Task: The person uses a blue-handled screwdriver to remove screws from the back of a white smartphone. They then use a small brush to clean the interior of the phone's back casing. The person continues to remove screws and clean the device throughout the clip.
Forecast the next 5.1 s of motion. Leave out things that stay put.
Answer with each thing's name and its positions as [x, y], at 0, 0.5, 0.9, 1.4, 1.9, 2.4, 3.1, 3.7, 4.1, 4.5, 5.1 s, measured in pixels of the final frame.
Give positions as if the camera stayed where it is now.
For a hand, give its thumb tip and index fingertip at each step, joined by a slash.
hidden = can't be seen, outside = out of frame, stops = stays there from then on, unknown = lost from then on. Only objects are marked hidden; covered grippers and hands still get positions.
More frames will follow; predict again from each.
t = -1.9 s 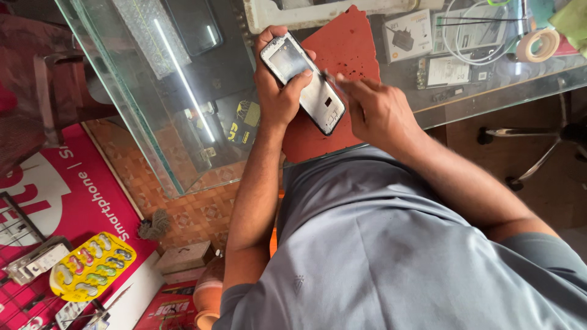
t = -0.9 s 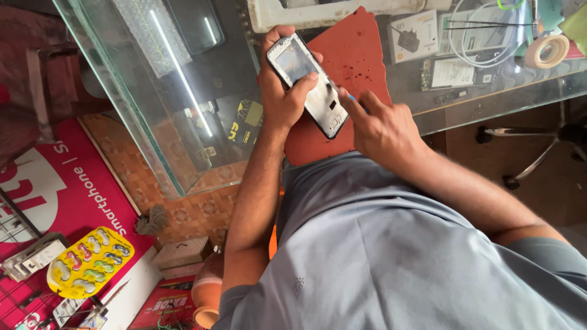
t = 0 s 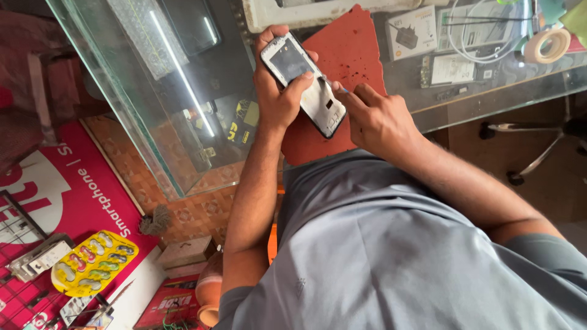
white smartphone frame: [304, 85] [302, 85] [301, 84] [303, 86] [303, 84] [302, 85] [308, 124] [301, 119] [294, 121] stops
blue-handled screwdriver tool: [349, 95] [353, 101] [346, 92] [362, 118] [340, 79] [324, 53] [357, 83] [360, 95] [355, 98] [359, 101] [352, 96]
left hand: [307, 73]/[286, 31] [307, 72]/[284, 31] [307, 72]/[285, 32] [307, 72]/[283, 24] [308, 73]/[289, 25] [306, 76]/[288, 25] [315, 95]/[306, 77] [314, 88]/[310, 88] stops
right hand: [358, 117]/[339, 90] [356, 115]/[337, 87] [356, 116]/[335, 87] [361, 128]/[342, 96] [345, 96]/[322, 62] [331, 78]/[309, 41] [362, 91]/[346, 65] [369, 109]/[346, 87] [367, 116]/[345, 88] [363, 113]/[342, 86] [360, 113]/[340, 84]

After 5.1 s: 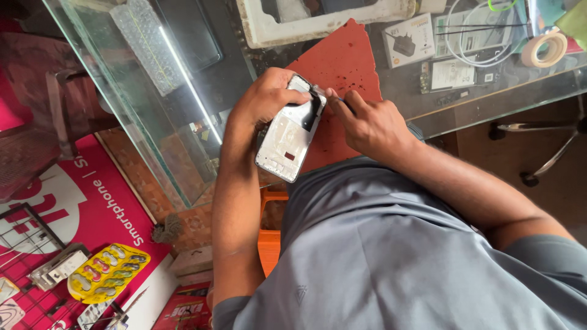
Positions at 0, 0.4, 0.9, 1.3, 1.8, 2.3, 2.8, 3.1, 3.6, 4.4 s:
white smartphone frame: [291, 128] [291, 128] [305, 127] [314, 121] [316, 118] [314, 116] [312, 114] [300, 101] [302, 125] [303, 133]
blue-handled screwdriver tool: [347, 105] [351, 107] [365, 100] [345, 86] [351, 100] [366, 148] [356, 128] [385, 148] [361, 113] [371, 132]
left hand: [306, 97]/[307, 99] [307, 95]/[307, 97] [306, 90]/[304, 84] [309, 85]/[305, 77] [308, 84]/[304, 77] [305, 82]/[302, 75] [302, 79]/[300, 77] [286, 77]/[278, 65] [308, 122]/[269, 105] [311, 128]/[288, 115]
right hand: [356, 121]/[334, 94] [359, 122]/[337, 95] [372, 112]/[358, 88] [351, 103]/[336, 73] [354, 111]/[340, 85] [372, 153]/[354, 127] [364, 150]/[350, 120] [387, 158]/[374, 135] [356, 121]/[345, 92] [376, 147]/[362, 118]

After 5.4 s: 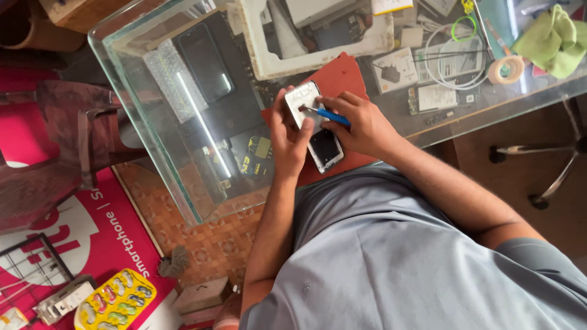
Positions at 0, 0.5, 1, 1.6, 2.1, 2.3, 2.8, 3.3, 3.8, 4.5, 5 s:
blue-handled screwdriver tool: [334, 117] [340, 91] [342, 96] [341, 101] [336, 99] [342, 103] [342, 106] [340, 97] [335, 94] [334, 94] [382, 54]
left hand: [308, 124]/[288, 90] [313, 103]/[298, 74] [310, 101]/[296, 74] [309, 101]/[295, 73] [309, 101]/[296, 74] [308, 101]/[295, 74] [308, 103]/[295, 75] [309, 103]/[297, 75] [307, 104]/[295, 75] [308, 105]/[295, 76] [318, 107]/[306, 74]
right hand: [327, 125]/[320, 99] [341, 103]/[321, 78] [343, 105]/[326, 80] [339, 111]/[324, 86] [340, 116]/[323, 89] [341, 114]/[324, 87] [342, 119]/[326, 89] [339, 114]/[324, 84] [333, 105]/[318, 73] [334, 98]/[317, 82] [368, 80]/[369, 53]

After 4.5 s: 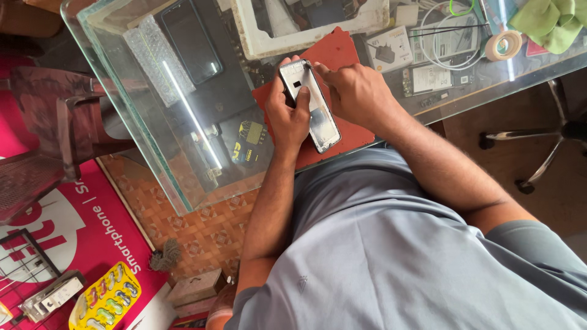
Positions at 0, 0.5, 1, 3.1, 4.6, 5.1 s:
white smartphone frame: [310, 105] [317, 103] [327, 107] [300, 95] [301, 92] [302, 90]
blue-handled screwdriver tool: [330, 75] [396, 11] [372, 23] [360, 13] stops
small grimy squeeze bottle with nozzle: hidden hidden hidden outside [367, 75] [367, 76]
left hand: [303, 89]/[289, 58] [313, 90]/[300, 55] [326, 92]/[319, 55] [295, 84]/[275, 51] stops
right hand: [330, 81]/[312, 63] [365, 59]/[366, 29] [340, 57]/[346, 54] outside [357, 89]/[364, 54] [357, 91]/[364, 56]

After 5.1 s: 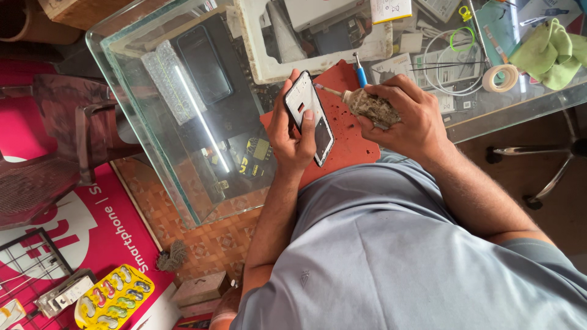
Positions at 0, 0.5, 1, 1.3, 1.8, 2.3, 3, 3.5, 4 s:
white smartphone frame: [309, 117] [307, 116] [308, 116] [308, 115] [306, 115] [304, 116] [301, 117] [308, 127] [309, 131]
small grimy squeeze bottle with nozzle: [371, 106] [375, 111] [374, 103] [376, 101] [380, 123] [393, 149] [391, 154] hidden hidden
left hand: [306, 111]/[288, 80] [304, 109]/[285, 77] [306, 108]/[287, 77] [306, 107]/[286, 77] [303, 108]/[282, 77] [301, 109]/[277, 81] [295, 108]/[271, 83] [303, 115]/[284, 85] [305, 120]/[287, 90]
right hand: [362, 119]/[369, 88] [365, 121]/[370, 92] [356, 116]/[374, 83] [358, 115]/[375, 81] [366, 136]/[379, 107] [382, 160]/[390, 135] [384, 163]/[393, 139] unknown

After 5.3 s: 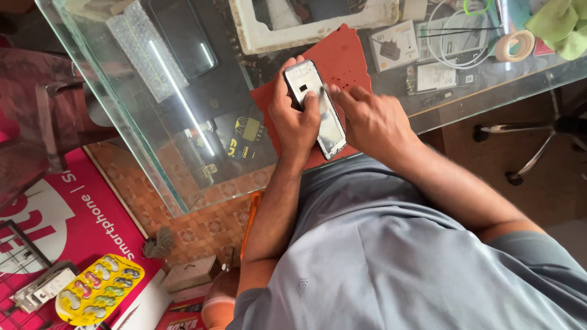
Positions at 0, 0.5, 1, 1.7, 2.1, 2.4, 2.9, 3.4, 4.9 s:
blue-handled screwdriver tool: [352, 100] [341, 82] [354, 104] [359, 118] [357, 112] [352, 102] [359, 119] [342, 75] [363, 139]
right hand: [344, 104]/[326, 74] [341, 95]/[329, 68] [354, 119]/[342, 93] [357, 130]/[343, 97] [356, 129]/[340, 95] [355, 127]/[338, 89] [359, 132]/[342, 97] [344, 101]/[328, 62] [364, 152]/[348, 118]

